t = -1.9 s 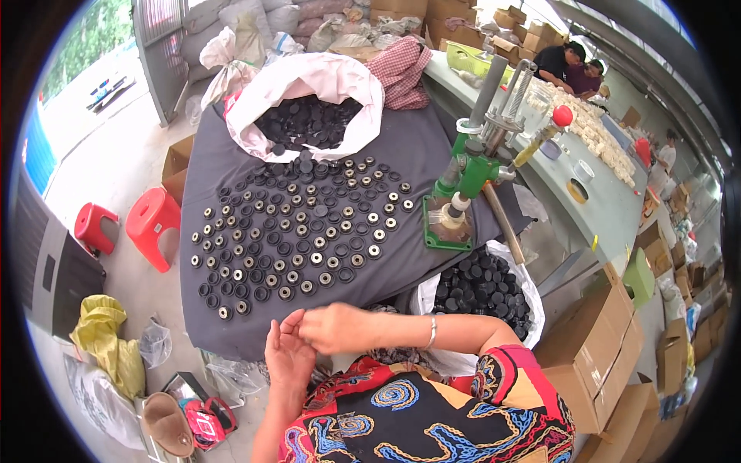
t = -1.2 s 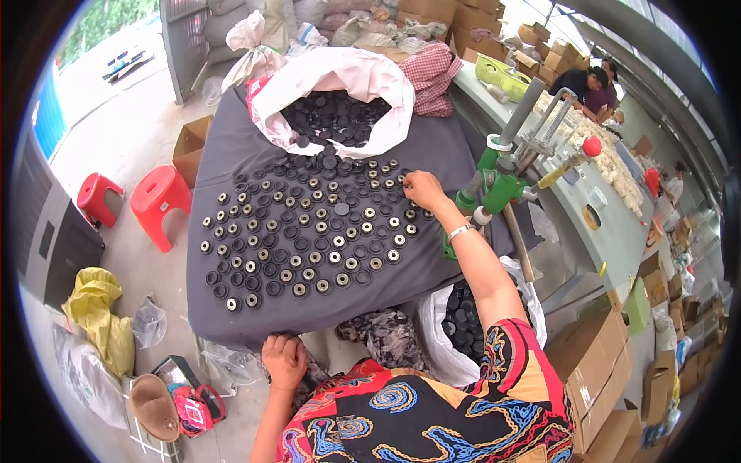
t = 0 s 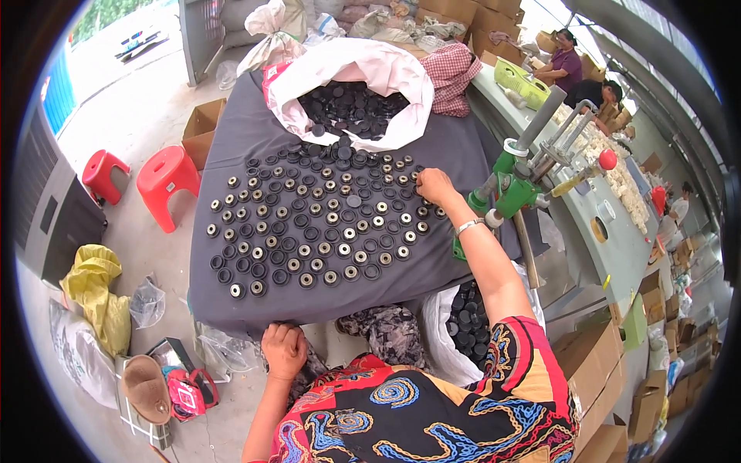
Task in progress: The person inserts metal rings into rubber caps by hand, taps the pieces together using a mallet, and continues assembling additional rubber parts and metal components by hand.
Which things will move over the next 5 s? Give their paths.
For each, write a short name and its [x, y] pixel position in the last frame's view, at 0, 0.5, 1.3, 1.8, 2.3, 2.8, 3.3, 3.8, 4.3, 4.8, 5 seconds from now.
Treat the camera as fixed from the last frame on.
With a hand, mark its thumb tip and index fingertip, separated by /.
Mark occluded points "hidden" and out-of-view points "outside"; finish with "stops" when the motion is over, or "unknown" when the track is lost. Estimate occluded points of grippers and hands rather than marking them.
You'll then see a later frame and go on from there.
orange-headed mallet with wooden handle: [522, 230] [522, 230] [513, 231] [528, 270] [544, 305] [538, 262] [498, 236] [450, 194] [429, 176] stops
small metal ring: [415, 175] [422, 188] hidden hidden hidden hidden hidden hidden hidden hidden hidden
left hand: [299, 335]/[299, 332] [300, 336]/[300, 334] [267, 339]/[268, 332] [318, 361]/[301, 281] unknown
right hand: [421, 188]/[419, 186] [485, 224]/[485, 222] [511, 243]/[510, 246] [514, 290]/[522, 283] [524, 309]/[541, 296] [511, 277]/[533, 251] [485, 249]/[501, 217] [441, 195]/[447, 162] [419, 175]/[424, 149] stops

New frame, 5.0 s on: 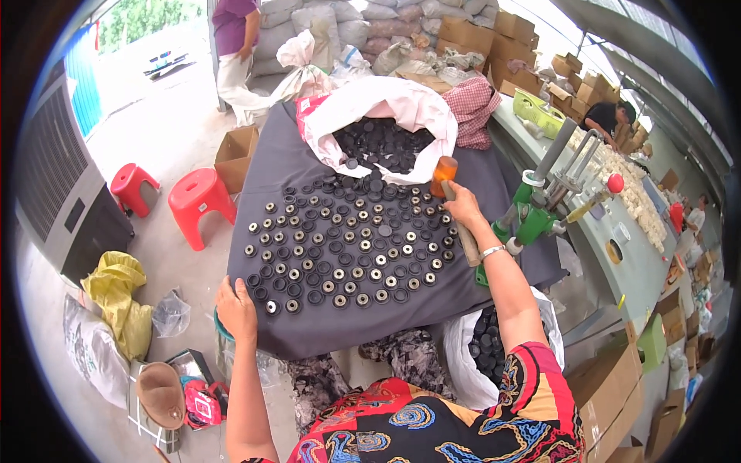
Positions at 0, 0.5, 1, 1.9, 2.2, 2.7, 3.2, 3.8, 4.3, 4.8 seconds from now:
orange-headed mallet with wooden handle: [454, 206] [448, 209] [441, 208] [440, 215] [442, 226] [454, 221] [456, 224] [461, 223] [474, 234] [479, 244]
right hand: [444, 204]/[449, 181] [440, 208]/[442, 184] [432, 205]/[432, 181] [432, 214]/[434, 189] [434, 227]/[434, 199] [444, 223]/[446, 195] [447, 223]/[449, 197] [454, 223]/[458, 197] [462, 235]/[466, 208] [472, 242]/[480, 218]

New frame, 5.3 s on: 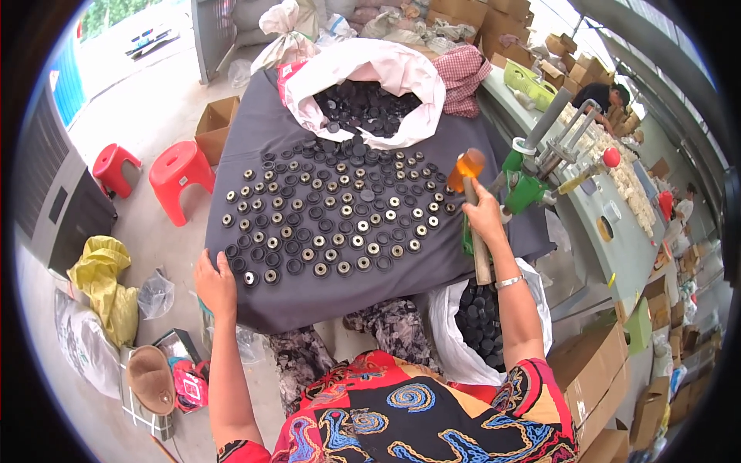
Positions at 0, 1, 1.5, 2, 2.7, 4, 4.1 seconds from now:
orange-headed mallet with wooden handle: [474, 207] [475, 228] [461, 219] [457, 227] [463, 241] [445, 230] [441, 225]
right hand: [465, 203]/[471, 176] [467, 229]/[475, 197] [458, 218]/[463, 187] [451, 230]/[454, 199] [456, 248]/[461, 213] [439, 247]/[440, 206] [437, 240]/[438, 200]

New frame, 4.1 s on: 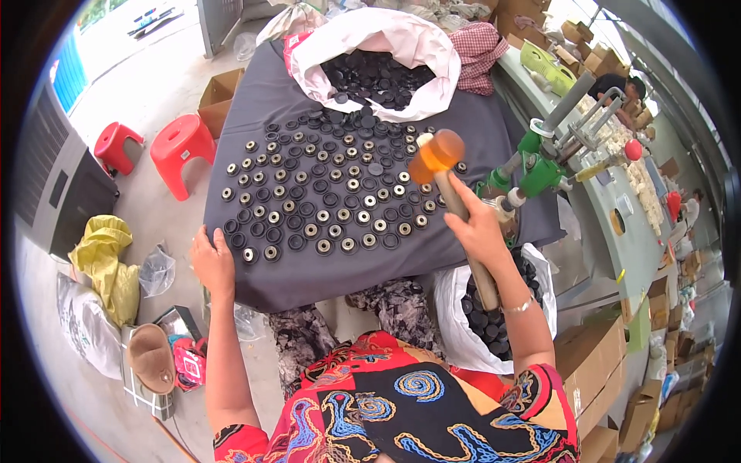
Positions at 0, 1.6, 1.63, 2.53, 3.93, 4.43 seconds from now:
orange-headed mallet with wooden handle: [455, 205] [442, 253] [444, 252] [427, 246] [398, 223] [381, 247]
right hand: [450, 221]/[453, 179] [442, 264]/[440, 223] [443, 265]/[440, 223] [425, 262]/[417, 221] [394, 237]/[383, 192] [389, 259]/[370, 219]

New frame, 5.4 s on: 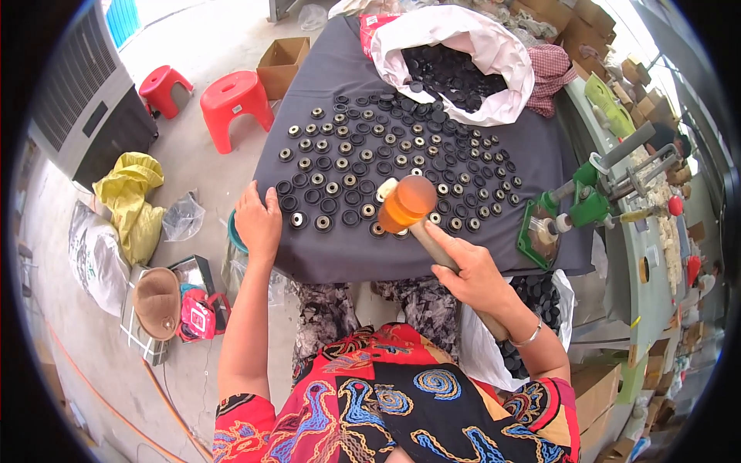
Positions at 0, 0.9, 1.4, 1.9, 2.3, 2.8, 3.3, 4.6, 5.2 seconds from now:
orange-headed mallet with wooden handle: [439, 250] [434, 240] [426, 221] [393, 201] [380, 207] [374, 237] [348, 233] [357, 194] [391, 196]
right hand: [438, 272]/[428, 227] [436, 254]/[427, 207] [421, 234]/[413, 189] [389, 211]/[376, 170] [377, 221]/[362, 178] [374, 254]/[353, 209] [350, 247]/[325, 202] [360, 202]/[344, 161] [390, 207]/[379, 163]

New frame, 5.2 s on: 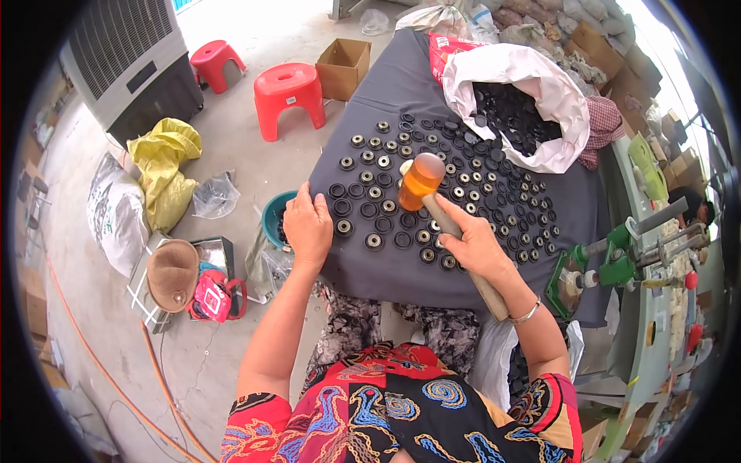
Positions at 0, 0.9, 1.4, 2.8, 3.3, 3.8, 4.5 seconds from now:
orange-headed mallet with wooden handle: [447, 227] [407, 194] [396, 173] [419, 165] [419, 182] [417, 182] [425, 175]
right hand: [444, 237]/[442, 192] [400, 196]/[391, 154] [388, 178]/[381, 139] [410, 167]/[408, 128] [412, 186]/[407, 148] [415, 184]/[410, 145] [419, 179]/[415, 139]

